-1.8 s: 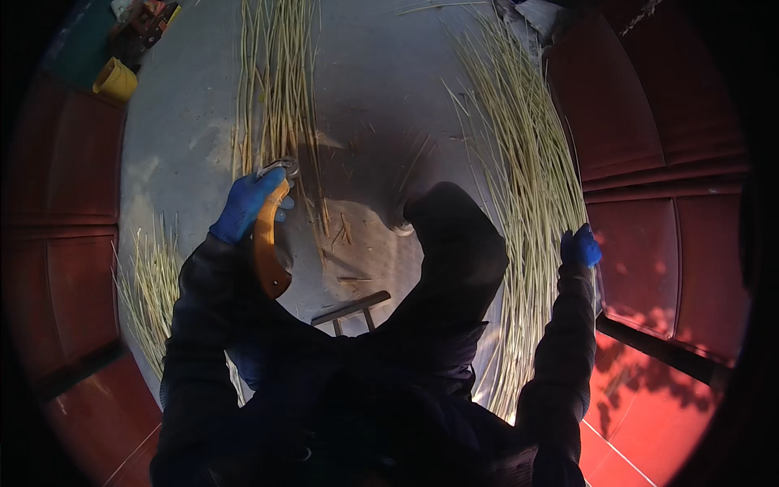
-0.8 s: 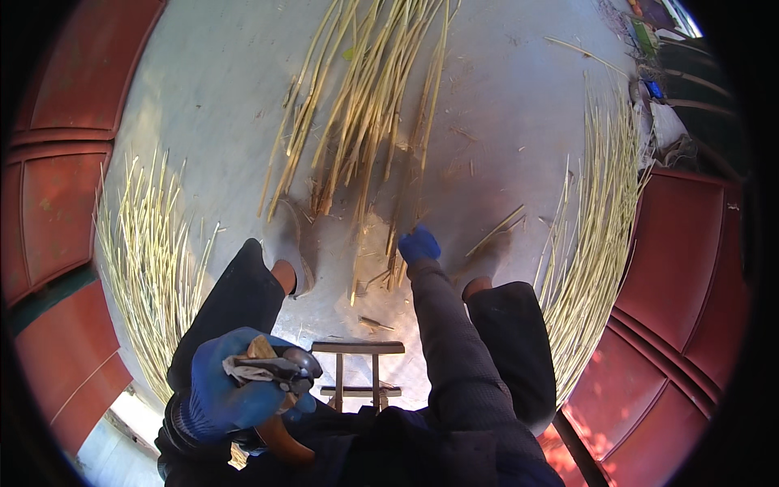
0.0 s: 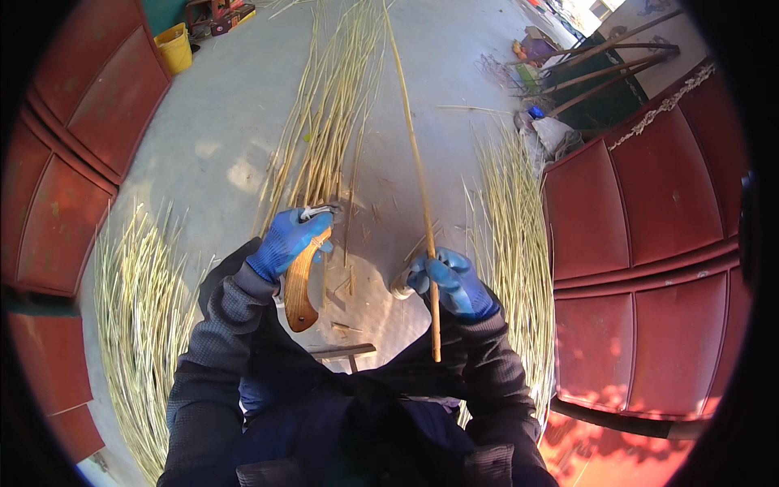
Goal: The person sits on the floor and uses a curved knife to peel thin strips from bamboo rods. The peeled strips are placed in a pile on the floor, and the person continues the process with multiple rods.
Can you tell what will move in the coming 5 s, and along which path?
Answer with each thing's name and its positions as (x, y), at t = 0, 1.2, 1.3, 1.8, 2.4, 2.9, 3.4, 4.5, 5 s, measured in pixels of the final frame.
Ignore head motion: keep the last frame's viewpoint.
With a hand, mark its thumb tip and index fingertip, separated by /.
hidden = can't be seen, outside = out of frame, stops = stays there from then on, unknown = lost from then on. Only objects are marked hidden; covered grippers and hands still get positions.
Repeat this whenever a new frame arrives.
curved wooden-handled knife: (301, 265) (308, 394) (308, 396) (334, 368) (345, 368) (328, 348) (335, 356) (373, 230) (318, 190)
thin bamboo rod: (416, 158) (468, 252) (477, 250) (490, 221) (442, 227) (483, 198) (445, 205) (613, 353) (574, 340)
left hand: (331, 220)/(334, 222) (354, 388)/(340, 364) (356, 387)/(341, 365) (349, 380)/(333, 361) (358, 384)/(338, 367) (367, 348)/(350, 326) (388, 341)/(374, 324) (399, 171)/(402, 170) (339, 129)/(342, 143)
right hand: (430, 262)/(414, 266) (411, 310)/(393, 303) (412, 319)/(394, 298) (482, 238)/(454, 248) (442, 251)/(415, 263) (511, 178)/(482, 184) (466, 177)/(431, 187) (472, 398)/(477, 377) (466, 416)/(470, 406)

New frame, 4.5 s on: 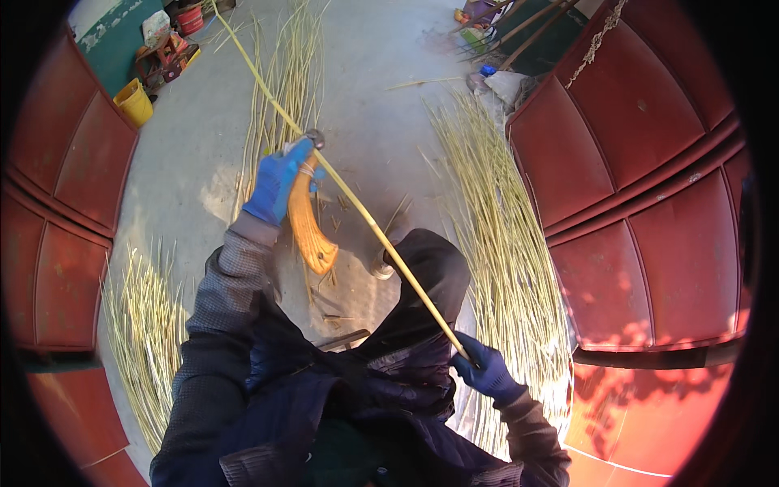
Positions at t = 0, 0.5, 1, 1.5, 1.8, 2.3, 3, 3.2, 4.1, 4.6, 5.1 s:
curved wooden-handled knife: (302, 207) (253, 186) (352, 269) (205, 172) (143, 152) (215, 198) (244, 220) (244, 224) (233, 233) (231, 230) (241, 248)
thin bamboo rod: (343, 187) (309, 211) (360, 201) (318, 261) (335, 275) (458, 243) (473, 299) (494, 291) hidden hidden hidden
thin bamboo rod: (282, 185) (282, 185) (282, 185) (282, 185) (282, 185) (282, 185) (282, 185) (282, 185) (282, 185) (300, 130) (279, 113)
left hand: (308, 148)/(317, 147) (255, 129)/(265, 141) (354, 195)/(362, 198) (200, 127)/(206, 126) (133, 120)/(142, 116) (221, 159)/(232, 151) (266, 196)/(265, 200) (271, 197)/(269, 203) (238, 213)/(245, 229) (232, 204)/(237, 230) (246, 193)/(253, 201)
right hand: (453, 359)/(455, 335) (454, 381)/(453, 368) (392, 276)/(393, 262) (512, 441)/(512, 438) (551, 471)/(555, 472) (539, 403)/(538, 407) (509, 370)/(506, 372) (537, 367)/(536, 370) (322, 237)/(333, 238) (345, 239)/(351, 239) (376, 217)/(371, 224)

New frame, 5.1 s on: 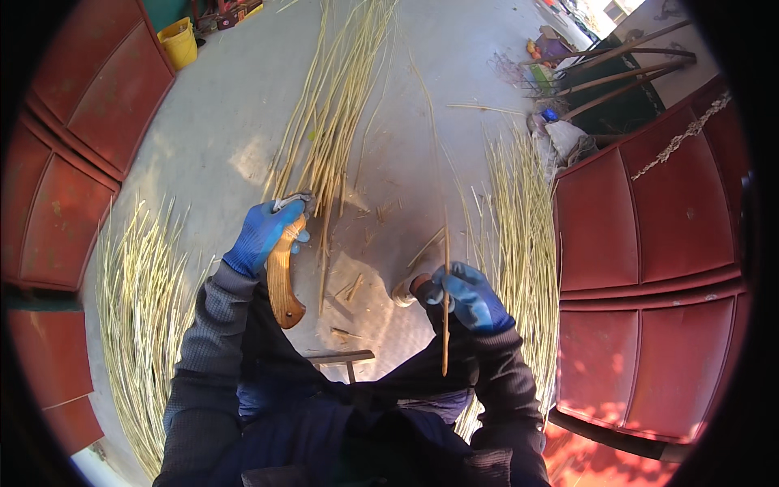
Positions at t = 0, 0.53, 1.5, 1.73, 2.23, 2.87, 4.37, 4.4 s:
curved wooden-handled knife: (279, 265) (272, 276) (270, 432) (268, 431) (267, 409) (355, 363) (419, 351) (419, 342)
thin bamboo rod: (441, 189) (516, 332) (346, 299) (343, 301) (324, 332) (462, 366) (523, 354) (524, 373)
left hand: (300, 205)/(303, 211) (300, 219)/(302, 225) (313, 415)/(309, 417) (311, 412)/(305, 416) (310, 385)/(300, 389) (402, 330)/(399, 333) (460, 304)/(459, 304) (453, 289)/(452, 290)
right hand: (444, 278)/(433, 280) (494, 368)/(479, 360) (338, 306)/(330, 302) (334, 308)/(328, 302) (326, 341)/(320, 337) (398, 366)/(398, 377) (442, 380)/(449, 369) (441, 388)/(445, 377)

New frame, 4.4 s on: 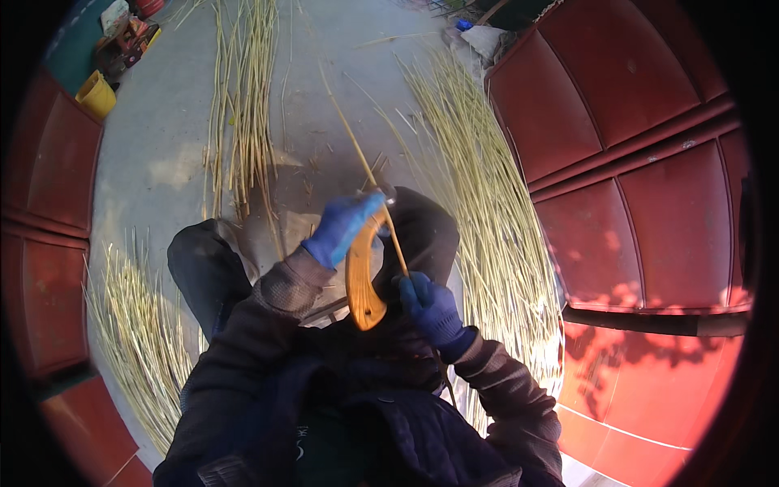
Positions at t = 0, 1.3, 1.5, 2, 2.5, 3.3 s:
curved wooden-handled knife: (360, 258) (206, 161) (159, 155) (176, 162) (115, 168) (96, 192)
thin bamboo rod: (380, 201) (304, 220) (289, 246) (308, 227) (278, 264) (259, 304)
left hand: (371, 192)/(377, 196) (199, 112)/(208, 108) (161, 112)/(166, 102) (170, 112)/(180, 103) (104, 130)/(113, 127) (88, 148)/(96, 139)
right hand: (399, 301)/(402, 287) (472, 383)/(471, 378) (514, 414)/(515, 411) (491, 400)/(493, 386) (478, 400)/(479, 401) (487, 400)/(487, 392)

